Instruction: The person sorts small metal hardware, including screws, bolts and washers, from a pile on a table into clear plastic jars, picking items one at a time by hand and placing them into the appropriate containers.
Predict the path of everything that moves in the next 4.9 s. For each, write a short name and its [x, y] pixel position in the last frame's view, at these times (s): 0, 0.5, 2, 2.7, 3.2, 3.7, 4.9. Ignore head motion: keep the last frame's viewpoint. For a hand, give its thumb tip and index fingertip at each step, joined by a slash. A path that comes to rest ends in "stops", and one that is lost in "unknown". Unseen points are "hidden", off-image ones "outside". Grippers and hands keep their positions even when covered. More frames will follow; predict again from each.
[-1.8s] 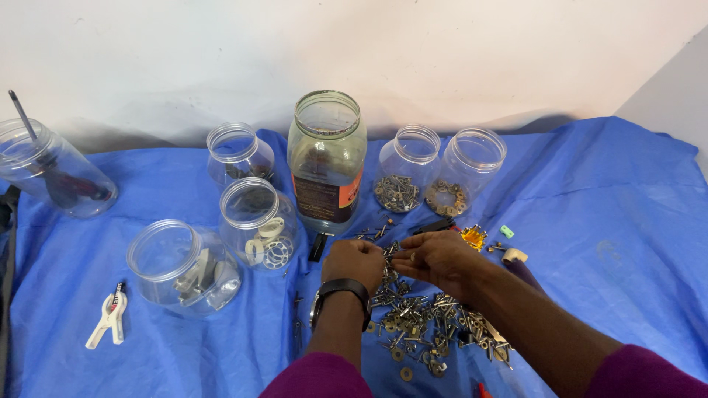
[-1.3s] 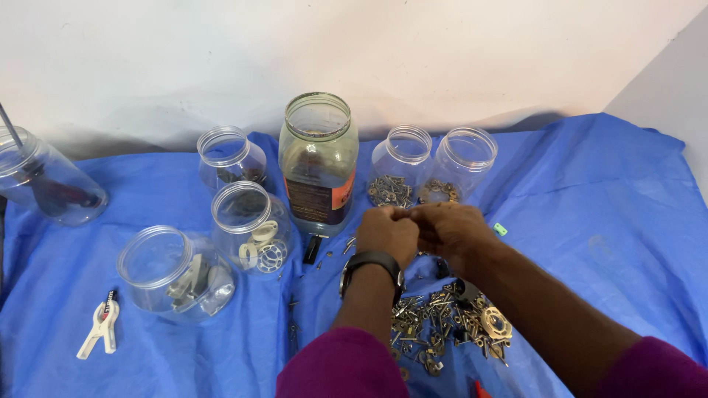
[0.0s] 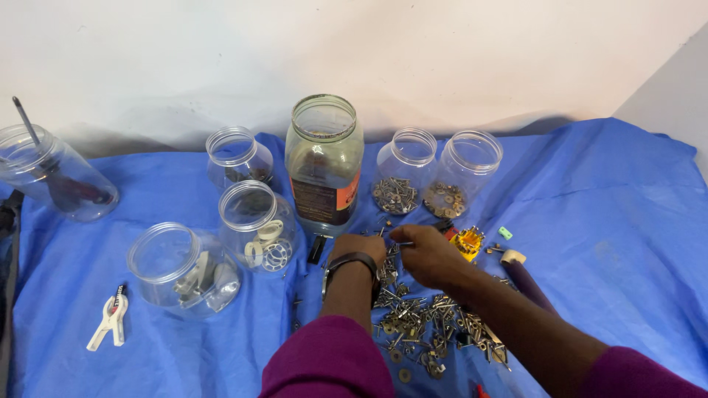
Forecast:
handful of screws and bolts: hidden hidden [385, 257] [391, 256] [391, 264] [389, 272] [485, 165]
left hand: [369, 241]/[358, 244] [352, 267]/[328, 264] [369, 248]/[380, 245] [385, 258]/[384, 251] [386, 256]/[386, 255] [387, 247]/[389, 256] [475, 143]/[466, 143]
right hand: [399, 253]/[391, 238] [373, 317]/[347, 286] [397, 255]/[384, 245] [400, 256]/[390, 246] [401, 261]/[389, 251] [396, 253]/[391, 256] [495, 129]/[476, 139]

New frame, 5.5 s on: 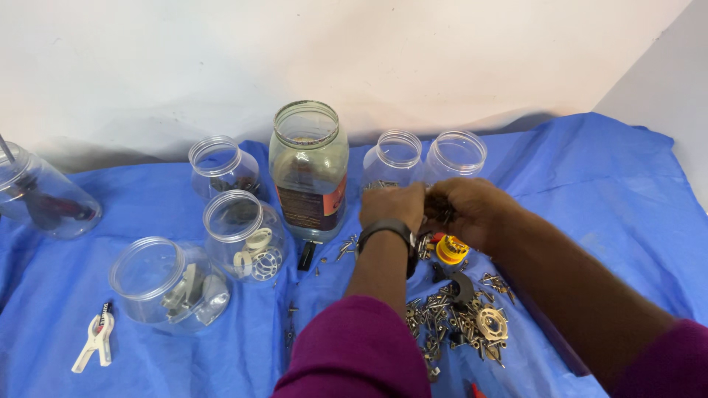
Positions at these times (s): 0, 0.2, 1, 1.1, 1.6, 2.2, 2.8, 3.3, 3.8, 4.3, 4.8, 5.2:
handful of screws and bolts: [438, 208] [407, 237] [400, 238] [406, 219] [425, 134] hidden hidden hidden hidden hidden hidden hidden
handful of screws and washers: hidden hidden hidden hidden hidden hidden hidden hidden [372, 300] [362, 328] [386, 326] [371, 284]
left hand: [417, 186]/[411, 205] [391, 224]/[386, 237] [391, 235]/[379, 236] [390, 207]/[380, 212] [411, 127]/[387, 124] [414, 114]/[388, 115] [414, 110]/[387, 107] [403, 178]/[397, 178] [354, 286]/[348, 282] [339, 278]/[327, 273] [344, 282]/[339, 279] [363, 263]/[375, 281]
right hand: [431, 189]/[423, 194] [411, 225]/[400, 229] [400, 236]/[396, 234] [404, 218]/[398, 214] [425, 130]/[413, 127] [410, 116]/[401, 121] [406, 118]/[398, 119] [405, 186]/[400, 182] [390, 286]/[380, 263] [369, 353]/[349, 331] [395, 334]/[389, 329] [376, 276]/[373, 275]

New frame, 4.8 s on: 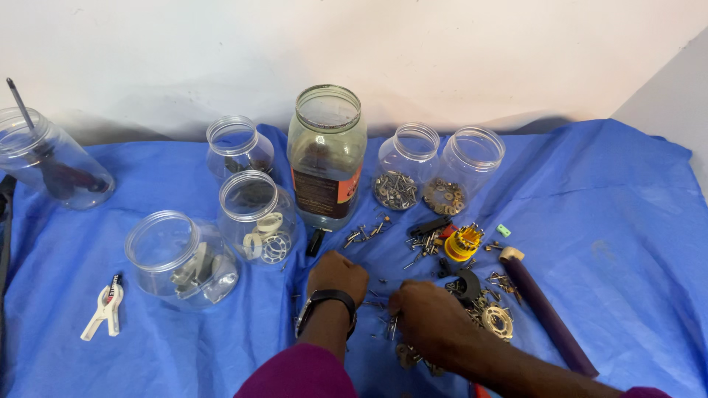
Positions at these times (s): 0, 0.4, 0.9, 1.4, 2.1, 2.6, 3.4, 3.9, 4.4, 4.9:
handful of screws and washers: [394, 316] [382, 274] [382, 267] [387, 263] [386, 256] [391, 265] [389, 263] [395, 239] [426, 153] [437, 124]
left hand: [355, 271]/[349, 268] [374, 254]/[384, 272] [375, 249]/[382, 250] [386, 260]/[387, 254] [386, 257]/[387, 249] [387, 254]/[387, 252] [388, 261]/[386, 251] [395, 230]/[391, 234] [425, 148]/[422, 149] [420, 106]/[408, 116]
right hand: [403, 325]/[398, 319] [388, 266]/[385, 265] [386, 252]/[382, 250] [389, 265]/[386, 254] [399, 251]/[392, 242] [397, 251]/[393, 251] [395, 252]/[390, 247] [401, 232]/[396, 229] [434, 147]/[425, 147] [440, 113]/[430, 116]

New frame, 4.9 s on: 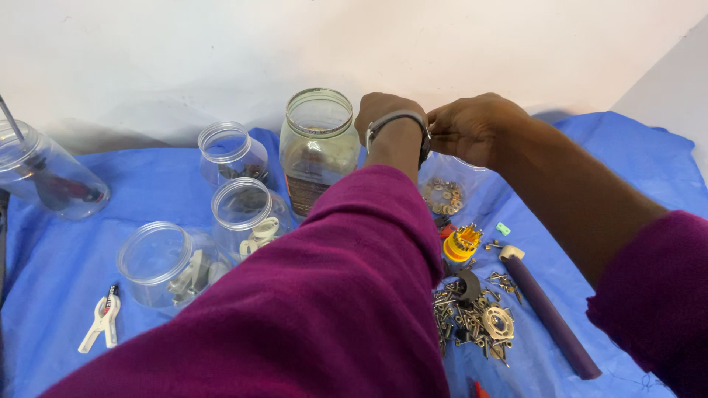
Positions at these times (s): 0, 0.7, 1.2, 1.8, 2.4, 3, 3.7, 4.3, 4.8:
handful of screws and washers: [429, 130] [428, 160] [394, 273] [383, 284] [383, 284] [383, 284] [383, 284] hidden hidden
left hand: [412, 112]/[401, 122] [411, 149]/[402, 148] [387, 271]/[388, 261] [356, 274]/[346, 261] [329, 279]/[321, 268] [324, 278]/[321, 273] [308, 271]/[305, 272] [335, 298]/[298, 266] [346, 310]/[300, 262]
right hand: [432, 119]/[422, 121] [436, 150]/[429, 149] [398, 268]/[388, 262] [397, 262]/[393, 252] [377, 234]/[368, 213] [382, 248]/[367, 219] [352, 326]/[322, 300] [383, 292]/[379, 263] [365, 286]/[355, 258]

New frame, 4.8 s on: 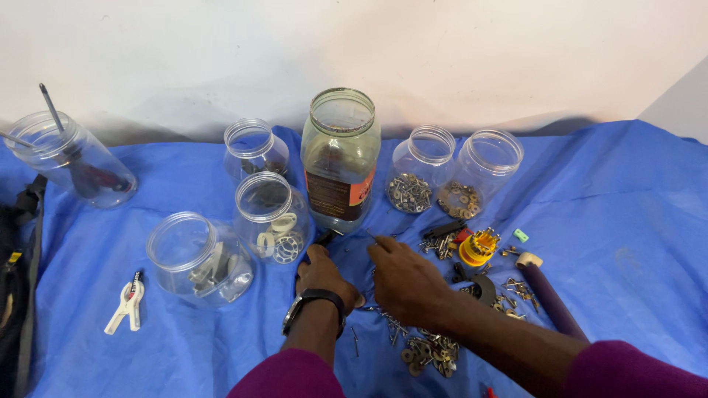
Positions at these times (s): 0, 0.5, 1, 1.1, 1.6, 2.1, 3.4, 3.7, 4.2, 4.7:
handful of screws and bolts: hidden hidden hidden hidden hidden [407, 289] [402, 251] [402, 249] [407, 253] [425, 205]
left hand: [366, 301]/[322, 251] [356, 283]/[321, 250] [357, 277]/[319, 253] [357, 277]/[319, 254] [358, 276]/[320, 254] [357, 276]/[318, 253] [400, 257]/[398, 243] [403, 255]/[401, 245] [405, 254]/[402, 248] [417, 207]/[418, 199]
right hand: [385, 278]/[376, 250] [385, 301]/[363, 262] [412, 339]/[379, 297] [414, 350]/[385, 303] [425, 326]/[396, 301] [417, 291]/[411, 287] [413, 249]/[405, 241] [411, 248]/[407, 242] [412, 252]/[402, 245] [429, 196]/[418, 199]

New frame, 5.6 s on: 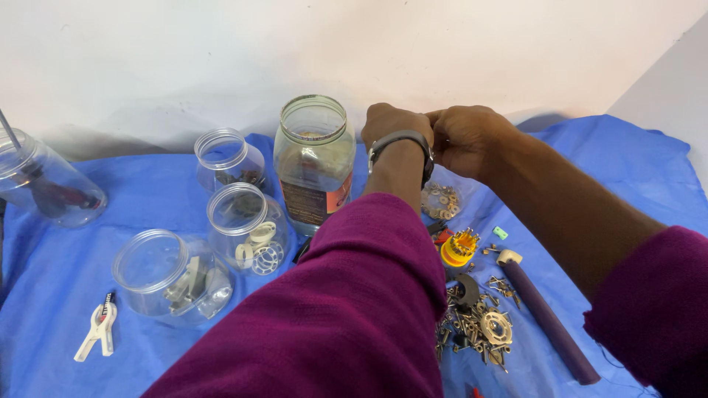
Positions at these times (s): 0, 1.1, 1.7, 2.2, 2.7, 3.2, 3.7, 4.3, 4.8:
handful of mixed metal hardware: hidden [377, 299] [377, 299] [377, 299] [377, 299] [373, 303] [411, 315] [403, 321] [405, 291]
left hand: [420, 123]/[402, 125] [322, 281]/[310, 290] [318, 294]/[297, 291] [329, 334]/[292, 297] [324, 340]/[294, 300] stops
right hand: [427, 131]/[404, 127] [380, 316]/[370, 288] outside/[333, 385] [408, 347]/[397, 327] [419, 324]/[402, 289] [380, 330]/[360, 308] [420, 334]/[409, 293] [410, 335]/[398, 317] [408, 300]/[403, 284]

